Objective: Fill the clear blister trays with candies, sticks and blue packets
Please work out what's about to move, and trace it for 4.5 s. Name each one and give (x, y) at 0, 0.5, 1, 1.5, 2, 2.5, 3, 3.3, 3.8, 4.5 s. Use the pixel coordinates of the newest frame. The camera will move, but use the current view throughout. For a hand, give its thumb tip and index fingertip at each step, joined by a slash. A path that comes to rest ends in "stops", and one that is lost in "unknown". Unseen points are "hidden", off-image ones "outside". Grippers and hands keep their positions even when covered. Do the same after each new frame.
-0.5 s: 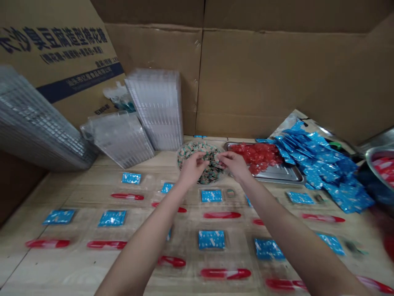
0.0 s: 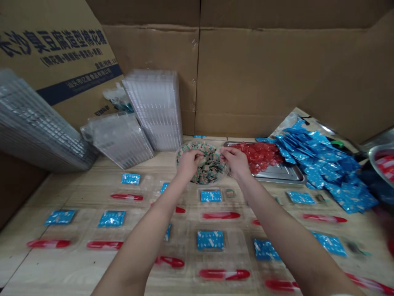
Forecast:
small stack of green and beige candy packets: (200, 157) (206, 155) (206, 157) (206, 160) (207, 170) (209, 166) (227, 202) (236, 237) (236, 240) (236, 241)
left hand: (203, 158)/(206, 155) (202, 154)/(204, 152) (204, 156)/(204, 155) (205, 159)/(204, 158) (209, 170)/(208, 169) (211, 166)/(208, 165) (230, 212)/(222, 201) (216, 252)/(215, 245) (210, 256)/(212, 250) (206, 247)/(210, 242)
right hand: (218, 150)/(220, 151) (209, 151)/(212, 152) (207, 154)/(207, 154) (205, 160)/(209, 155) (221, 170)/(221, 171) (210, 165)/(211, 165) (228, 207)/(228, 205) (240, 237)/(238, 240) (237, 242)/(234, 242) (240, 233)/(239, 231)

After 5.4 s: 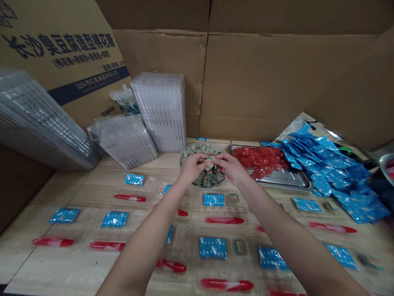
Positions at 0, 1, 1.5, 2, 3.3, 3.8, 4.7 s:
small stack of green and beige candy packets: (209, 159) (208, 163) (205, 164) (208, 164) (206, 175) (187, 196) (179, 203)
left hand: (210, 163)/(209, 158) (207, 162)/(207, 159) (208, 162)/(206, 159) (205, 164)/(202, 162) (206, 173)/(204, 170) (171, 197)/(174, 190) (167, 208)/(175, 201)
right hand: (213, 158)/(217, 159) (211, 157)/(213, 159) (216, 165)/(219, 161) (211, 162)/(210, 160) (206, 173)/(207, 169) (187, 193)/(187, 189) (185, 195)/(184, 196)

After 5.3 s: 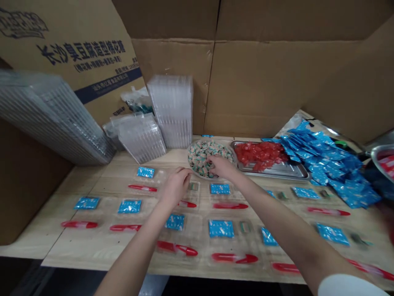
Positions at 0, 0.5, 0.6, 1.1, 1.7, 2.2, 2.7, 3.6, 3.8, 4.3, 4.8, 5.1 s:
small stack of green and beige candy packets: hidden (215, 160) (213, 161) (209, 155) (212, 157) (213, 157) (212, 158) (204, 162) (205, 158) (206, 160) (222, 159) (221, 160)
left hand: (189, 175)/(194, 173) (216, 158)/(214, 156) (214, 158)/(212, 156) (207, 155)/(206, 151) (211, 157)/(210, 154) (211, 157)/(210, 154) (210, 159)/(210, 156) (205, 159)/(202, 157) (207, 158)/(206, 155) (209, 160)/(210, 154) (216, 170)/(223, 155) (218, 164)/(220, 165)
right hand: (211, 171)/(206, 163) (215, 153)/(216, 155) (215, 154)/(215, 156) (226, 148)/(226, 148) (216, 153)/(215, 156) (216, 155)/(217, 156) (212, 156)/(212, 156) (219, 168)/(218, 166) (221, 165)/(220, 162) (226, 165)/(223, 161) (224, 160)/(224, 161) (224, 159)/(226, 161)

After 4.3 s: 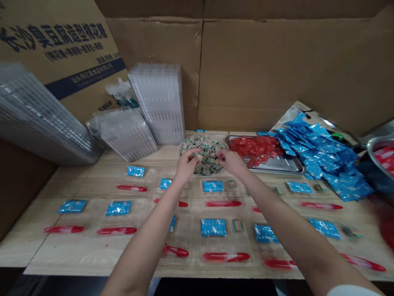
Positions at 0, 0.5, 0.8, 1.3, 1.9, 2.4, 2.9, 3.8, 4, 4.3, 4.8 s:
small stack of green and beige candy packets: (198, 157) (214, 155) (213, 157) (204, 152) (196, 154) (208, 159) (208, 163) (213, 175) (209, 182) (186, 213) (181, 221)
left hand: (201, 157)/(201, 151) (208, 167)/(216, 151) (210, 161)/(213, 162) (199, 155)/(204, 151) (198, 156)/(199, 147) (208, 159)/(206, 157) (210, 164)/(206, 160) (212, 178)/(209, 173) (208, 185)/(205, 179) (176, 222)/(172, 212) (155, 234)/(158, 231)
right hand: (219, 161)/(216, 158) (216, 156)/(217, 157) (216, 156)/(219, 158) (211, 155)/(209, 154) (215, 156)/(215, 158) (212, 163)/(217, 165) (213, 165)/(216, 167) (212, 177)/(212, 174) (208, 182)/(207, 179) (185, 218)/(186, 212) (185, 229)/(179, 223)

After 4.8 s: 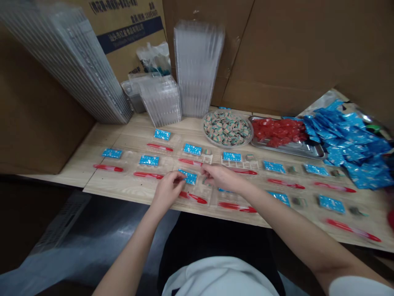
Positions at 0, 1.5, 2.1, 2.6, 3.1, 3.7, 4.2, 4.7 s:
small stack of green and beige candy packets: hidden hidden (233, 120) (230, 134) (226, 132) (224, 130) (217, 123) (226, 127)
left hand: (183, 181)/(185, 179) (190, 161)/(193, 160) (233, 121)/(230, 121) (236, 133)/(230, 131) (230, 128)/(226, 128) (226, 131)/(222, 128) (221, 124)/(216, 122) (227, 125)/(223, 124)
right hand: (207, 182)/(203, 177) (226, 132)/(220, 130) (226, 126)/(229, 123) (233, 130)/(235, 133) (227, 130)/(228, 130) (233, 122)/(230, 124) (240, 113)/(235, 115) (228, 130)/(228, 131)

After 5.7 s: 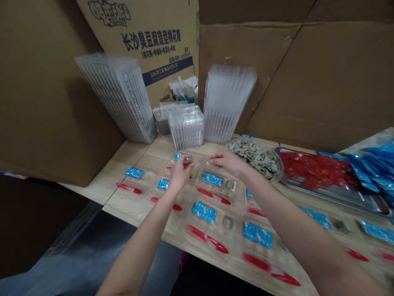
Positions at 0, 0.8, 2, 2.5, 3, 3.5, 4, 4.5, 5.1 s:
small stack of green and beige candy packets: (188, 160) (196, 162) (196, 162) (196, 163) (195, 163) (196, 163) stops
left hand: (196, 165)/(194, 159) (178, 168)/(180, 162) (178, 167)/(180, 163) (178, 167)/(180, 164) (178, 167)/(180, 164) (185, 165)/(189, 164) (193, 167)/(195, 163) (190, 178)/(192, 164) (190, 179)/(193, 165)
right hand: (207, 163)/(208, 163) (197, 162)/(194, 162) (198, 165)/(196, 165) (199, 163)/(197, 165) (196, 166)/(193, 165) (199, 163)/(197, 163) (203, 162)/(202, 164) (199, 162)/(200, 162) (202, 160)/(199, 157)

